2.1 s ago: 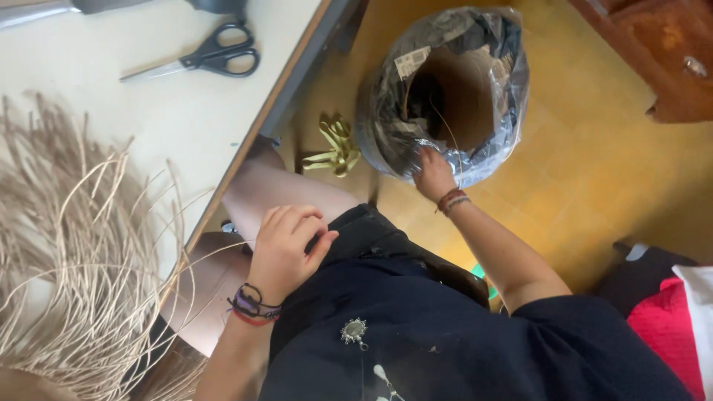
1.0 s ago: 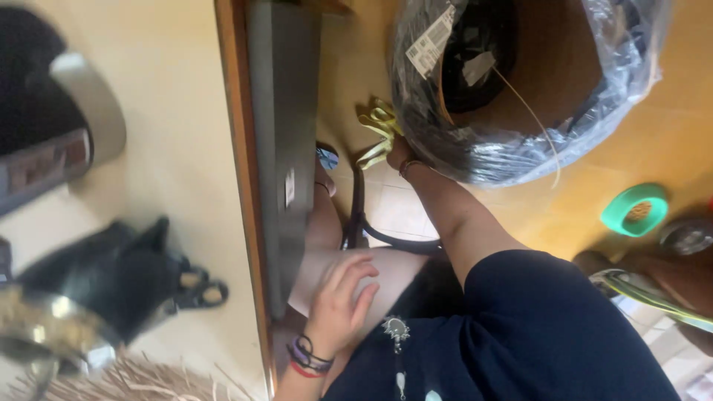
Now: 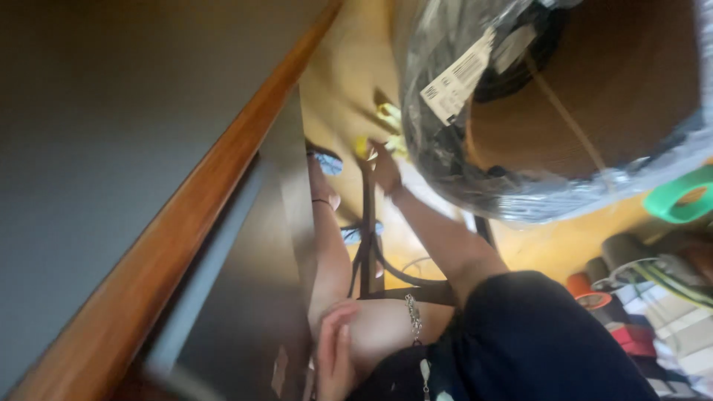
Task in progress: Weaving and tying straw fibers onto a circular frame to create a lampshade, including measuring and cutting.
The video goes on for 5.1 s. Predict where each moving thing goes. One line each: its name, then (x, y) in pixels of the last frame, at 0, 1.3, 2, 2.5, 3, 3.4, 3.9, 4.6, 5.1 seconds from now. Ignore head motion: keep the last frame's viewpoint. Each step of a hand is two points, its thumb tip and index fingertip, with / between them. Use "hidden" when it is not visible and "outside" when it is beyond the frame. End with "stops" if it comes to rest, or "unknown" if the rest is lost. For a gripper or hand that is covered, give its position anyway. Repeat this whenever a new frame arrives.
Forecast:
yellow measuring tape: (384, 134) outside outside outside outside outside outside outside outside
tan straw cord: (568, 123) outside outside outside outside outside outside outside outside
left hand: (342, 327)/(355, 311) outside outside outside outside outside outside outside outside
right hand: (358, 158)/(369, 139) outside outside outside outside outside outside outside outside

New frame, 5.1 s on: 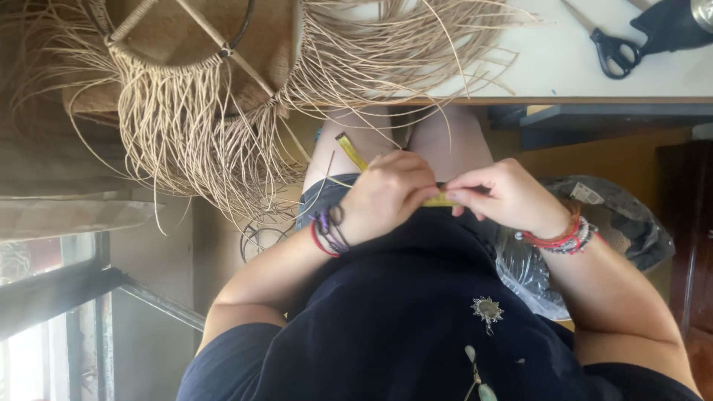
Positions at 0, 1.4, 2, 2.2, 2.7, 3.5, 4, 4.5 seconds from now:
yellow measuring tape: (435, 199) (409, 186) (429, 188) (417, 191) (469, 200) (430, 188) (480, 200) (474, 197)
tan straw cord: (441, 192) (430, 191) (450, 189) (442, 193) (471, 195) (435, 194) (473, 198) (467, 197)
left hand: (440, 190)/(431, 189) (359, 172)/(363, 171) (400, 180)/(390, 186) (365, 178)/(356, 187) (456, 195)/(452, 197) (375, 188)/(370, 186) (461, 198)/(457, 196) (451, 193)/(439, 197)
right hand: (448, 197)/(441, 199) (509, 207)/(506, 212) (529, 205)/(523, 208) (528, 208)/(528, 214) (501, 203)/(495, 203) (507, 204)/(503, 203) (496, 203)/(490, 202) (495, 204)/(488, 201)

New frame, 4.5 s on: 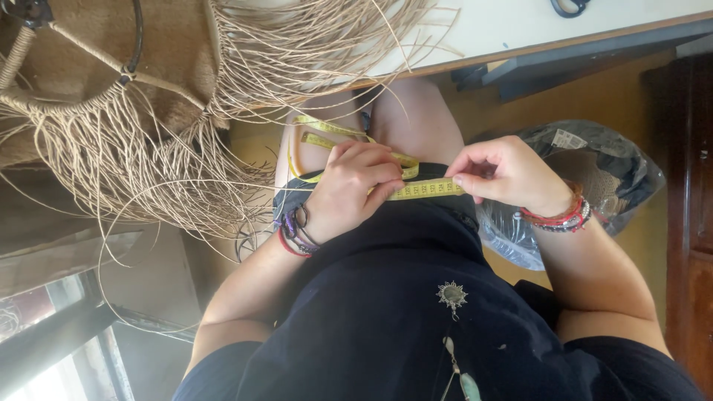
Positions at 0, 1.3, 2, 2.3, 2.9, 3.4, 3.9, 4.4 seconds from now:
yellow measuring tape: (418, 188) (372, 144) stops
black-handled scissors: (568, 7) (568, 7) (549, 15) (550, 17) (556, 21) (458, 192) (413, 186) (427, 155)
tan straw cord: (423, 180) (426, 153) (412, 138) (397, 143) (401, 137) (410, 127) (407, 156) (392, 147)
left hand: (404, 181)/(394, 187) (415, 158)/(411, 158) (393, 146)/(393, 156) (381, 150)/(382, 156) (380, 144)/(385, 154) (381, 143)/(398, 157) (394, 161)/(413, 179) (391, 157)/(392, 181)
right hand: (455, 182)/(448, 181) (554, 17)/outside (554, 48)/(558, 23) (555, 51)/(561, 20) (561, 51)/(570, 22) (472, 233)/(448, 187) (419, 223)/(425, 187) (428, 199)/(427, 174)

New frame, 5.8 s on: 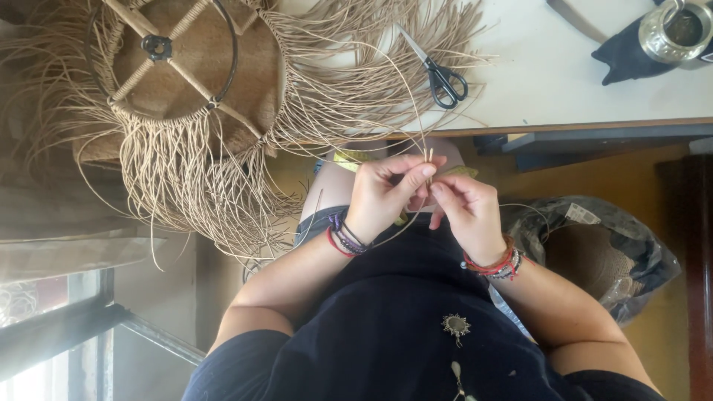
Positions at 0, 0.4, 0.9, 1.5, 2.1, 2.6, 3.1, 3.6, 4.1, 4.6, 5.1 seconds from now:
black-handled scissors: (437, 74) (437, 74) (437, 74) (437, 74) (437, 74) (437, 74) (437, 74) (437, 74) (437, 74) (435, 69) (478, 88)
tan straw cord: (428, 167) (421, 173) (459, 203) (447, 182) (455, 188) (457, 205) (441, 202) (439, 196) (435, 198) (419, 161) (415, 160)
left hand: (434, 169)/(440, 163) (409, 145)/(414, 149) (437, 217)/(423, 208) (328, 180)/(336, 182) (387, 188)/(385, 194) (466, 223)/(460, 193) (395, 210)/(399, 209) (386, 193)/(383, 204) (441, 206)/(438, 182) (405, 166)/(404, 178) (403, 165)/(404, 173)
right hand: (434, 183)/(423, 187) (441, 188)/(437, 201) (486, 208)/(482, 207) (563, 199)/(551, 196) (526, 196)/(523, 196) (461, 209)/(466, 215) (480, 205)/(476, 206) (493, 202)/(491, 202) (455, 202)/(454, 201) (441, 89)/(444, 62) (480, 123)/(481, 89)

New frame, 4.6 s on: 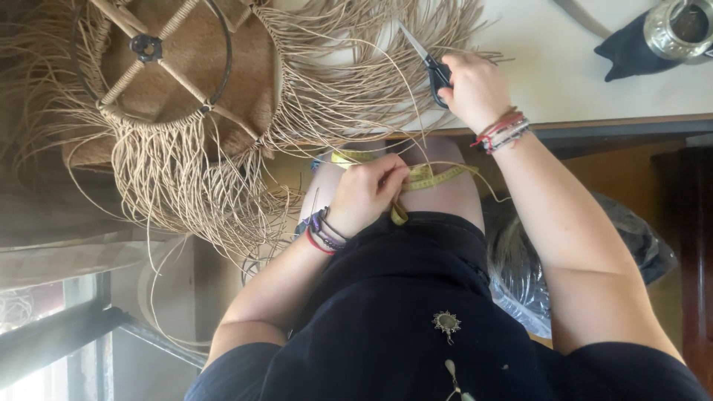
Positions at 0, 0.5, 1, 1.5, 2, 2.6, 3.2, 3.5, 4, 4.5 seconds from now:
black-handled scissors: (433, 69) (478, 92) (474, 215) (466, 210) (492, 165) (517, 94) stops
tan straw cord: (418, 166) (413, 165) (445, 190) (445, 201) (436, 202) (428, 208) (429, 131) (437, 141) (406, 157) (473, 211)
left hand: (404, 171)/(403, 183) (402, 170)/(403, 177) (433, 194)/(430, 198) (439, 202)/(433, 207) (431, 206)/(430, 219) (424, 213)/(423, 226) (421, 142)/(436, 143) (429, 147)/(446, 148) (349, 108)/(360, 117) (467, 243)/(477, 216)
right hand: (439, 88)/(442, 60) (480, 126)/(481, 90) (466, 256)/(458, 221) (457, 249)/(452, 217) (478, 198)/(479, 164) (478, 121)/(468, 112) (438, 172)/(420, 174) (431, 171)/(419, 189) (464, 192)/(459, 202) (499, 216)/(493, 218)

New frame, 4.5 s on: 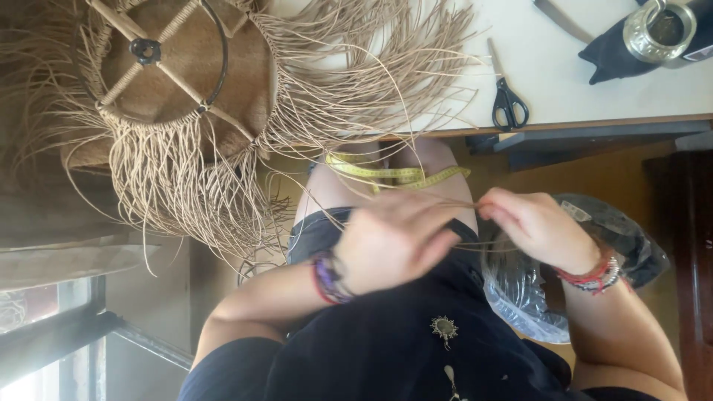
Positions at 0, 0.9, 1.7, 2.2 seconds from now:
tan straw cord: (462, 205) (463, 219) (444, 206) (435, 196)
left hand: (456, 232)/(465, 206) (470, 230)/(469, 170) (451, 214)/(446, 188) (380, 214)/(368, 220)
right hand: (489, 211)/(483, 214) (473, 212)/(458, 200) (448, 216)/(456, 211) (499, 202)/(493, 200)

